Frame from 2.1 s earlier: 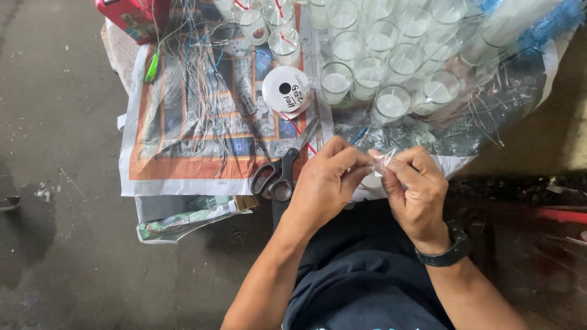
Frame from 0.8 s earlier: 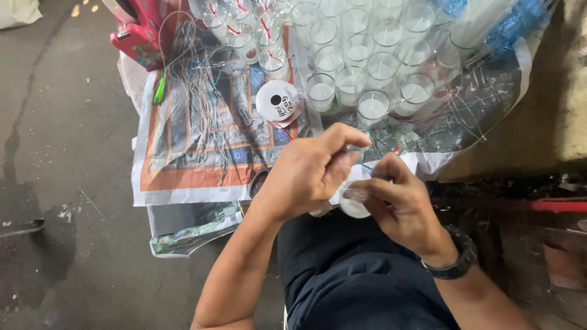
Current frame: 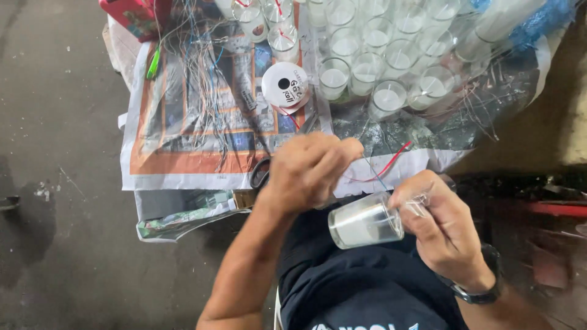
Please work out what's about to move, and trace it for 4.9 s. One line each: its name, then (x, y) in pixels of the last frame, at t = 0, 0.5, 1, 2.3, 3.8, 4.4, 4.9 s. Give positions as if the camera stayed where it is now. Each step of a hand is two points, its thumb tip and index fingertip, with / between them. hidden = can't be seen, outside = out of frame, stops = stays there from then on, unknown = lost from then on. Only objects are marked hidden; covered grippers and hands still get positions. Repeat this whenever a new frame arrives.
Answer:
white glass candle in clear wrap: (365, 222) (414, 139) (381, 142) (356, 153) (369, 169) (363, 168) (361, 169)
thin blue string: (374, 171) (420, 194) (380, 179) hidden (392, 168) (366, 152) (366, 156)
left hand: (351, 157)/(360, 156) (399, 203)/(407, 183) (369, 194)/(376, 201) (365, 202)/(364, 215) (368, 144)/(365, 141) (365, 157)/(365, 162) (364, 155)/(365, 157)
right hand: (409, 200)/(397, 204) (464, 145)/(455, 148) (412, 139)/(407, 145) (363, 159)/(355, 154) (372, 152)/(368, 155) (367, 154)/(369, 151) (359, 163)/(366, 159)

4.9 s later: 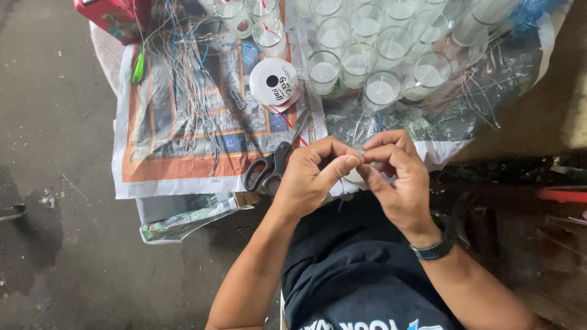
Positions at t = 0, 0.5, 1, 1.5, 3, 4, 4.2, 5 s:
white glass candle in clear wrap: (354, 173) (363, 165) (363, 165) (363, 165) (364, 164) (369, 164) (370, 165) (362, 161)
thin blue string: (360, 156) (364, 169) (378, 191) (366, 166) (401, 188) (380, 143) (374, 144) (373, 166)
left hand: (358, 155)/(359, 157) (340, 164)/(342, 153) (328, 135)/(329, 140) (328, 133)/(333, 135) (363, 135)/(361, 135) (373, 137)/(373, 137) (369, 145)/(369, 151) (346, 136)/(334, 142)
right hand: (354, 164)/(361, 159) (411, 181)/(411, 190) (385, 202)/(383, 201) (389, 197)/(377, 199) (369, 165)/(368, 167) (386, 141)/(385, 138) (381, 141)/(382, 137) (389, 194)/(388, 200)

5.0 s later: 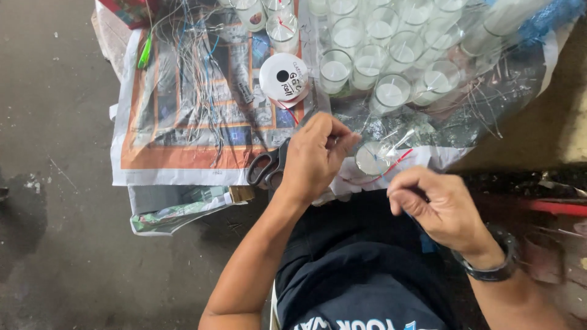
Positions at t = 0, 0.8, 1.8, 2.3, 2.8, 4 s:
black-handled scissors: (271, 165) (284, 141) (359, 226) (353, 231) (357, 224) (288, 170)
thin blue string: (381, 165) (366, 151) (375, 177) (379, 183) (384, 179) hidden
thin red ribbon: (362, 182) (362, 182) (362, 182) (362, 182) (362, 182) (341, 173)
left hand: (356, 134)/(343, 139) (273, 166)/(274, 146) (358, 268)/(369, 230) (350, 272)/(361, 242) (354, 264)/(367, 231) (273, 204)/(275, 178)
right hand: (396, 194)/(393, 199) (368, 138)/(369, 134) (400, 151)/(406, 130) (400, 190)/(393, 189) (397, 206)/(390, 206) (395, 180)/(396, 168)

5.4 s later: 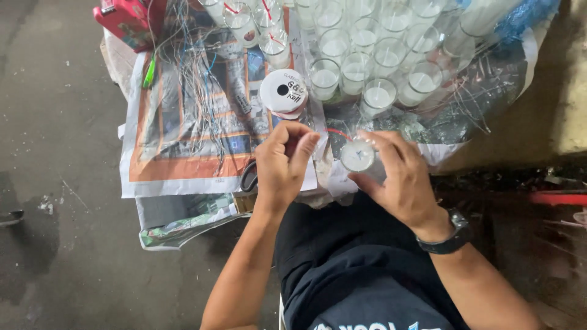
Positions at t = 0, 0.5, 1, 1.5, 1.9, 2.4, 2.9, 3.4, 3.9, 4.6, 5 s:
thin red ribbon: (336, 132) (354, 129) (362, 144) (370, 175) (363, 160) (369, 152) (371, 153) (370, 152) (364, 161) (362, 173) (367, 176)
left hand: (316, 133)/(314, 135) (338, 126)/(339, 125) (347, 140)/(347, 138) (365, 178)/(370, 174) (358, 170)/(355, 174) (365, 148)/(362, 151) (371, 142)/(370, 141) (364, 143)/(364, 148) (350, 165)/(346, 166) (356, 185)/(339, 194) (362, 198)/(348, 210)
right hand: (345, 169)/(361, 135) (386, 146)/(378, 113) (374, 145)/(375, 146) (369, 173)/(375, 178) (374, 169)/(353, 138) (378, 157)/(374, 153) (378, 151)/(376, 152) (375, 154)/(374, 147) (380, 144)/(381, 145) (362, 154)/(367, 148) (360, 144)/(369, 147)

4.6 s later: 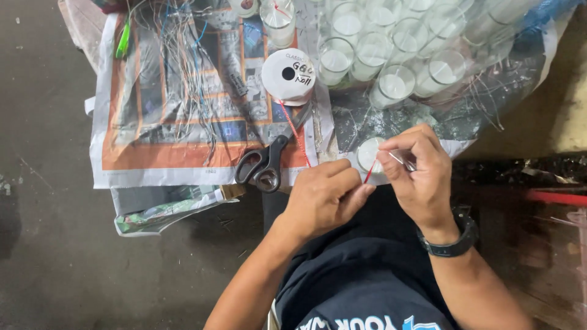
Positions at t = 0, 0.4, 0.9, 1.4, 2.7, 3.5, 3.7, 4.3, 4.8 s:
white glass candle in clear wrap: (372, 156) (366, 151) (374, 145) (374, 145) (374, 145) (367, 146) (366, 148) (373, 125) (353, 129)
black-handled scissors: (273, 152) (273, 152) (277, 150) (270, 187) (357, 187) (297, 152) (318, 145) (305, 141) (250, 123)
thin red ribbon: (371, 170) (375, 173) (347, 175) (347, 175) (348, 159) (342, 157) stops
left hand: (370, 186)/(350, 194) (376, 201)/(359, 212) (274, 173)/(266, 150) (249, 221)/(264, 183) (362, 223)/(362, 185) (274, 188)/(284, 151) (292, 162)/(307, 134) (274, 157)/(285, 135) (275, 145)/(243, 116)
right hand: (377, 151)/(381, 144) (375, 139)/(382, 143) (364, 172)/(398, 127) (380, 181)/(392, 150) (389, 154)/(388, 161) (383, 124)/(372, 117) (378, 125)/(377, 126) (397, 177)/(388, 164) (344, 153)/(341, 108)

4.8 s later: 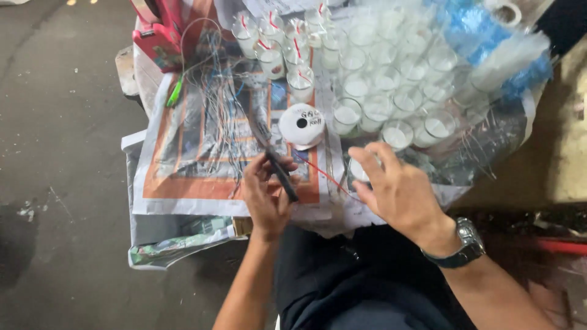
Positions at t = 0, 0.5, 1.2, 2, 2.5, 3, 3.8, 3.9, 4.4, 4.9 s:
white glass candle in clear wrap: (361, 171) (312, 38) (325, 72) stops
black-handled scissors: (274, 162) (261, 151) (259, 155) (267, 148) (270, 148) stops
white glass candle in clear wrap: (346, 116) (346, 116) (346, 116) (346, 116) (346, 116) (343, 158) (344, 169) stops
left hand: (296, 181)/(270, 156) (282, 173)/(259, 152) (286, 171)/(258, 153) (267, 174)/(257, 158) (333, 151)/(305, 125) (357, 170)/(332, 141) (238, 85)/(237, 87) (229, 73)/(236, 76) (245, 91)/(241, 87) (189, 42)/(197, 48)
right hand: (354, 191)/(352, 153) (306, 53)/(300, 14) (510, 188)/(513, 181) (423, 237)/(416, 230) (412, 231)/(404, 224) (412, 225)/(400, 222) (423, 241)/(418, 231) (417, 251)/(409, 235) (350, 192)/(367, 140) (336, 190)/(349, 137)

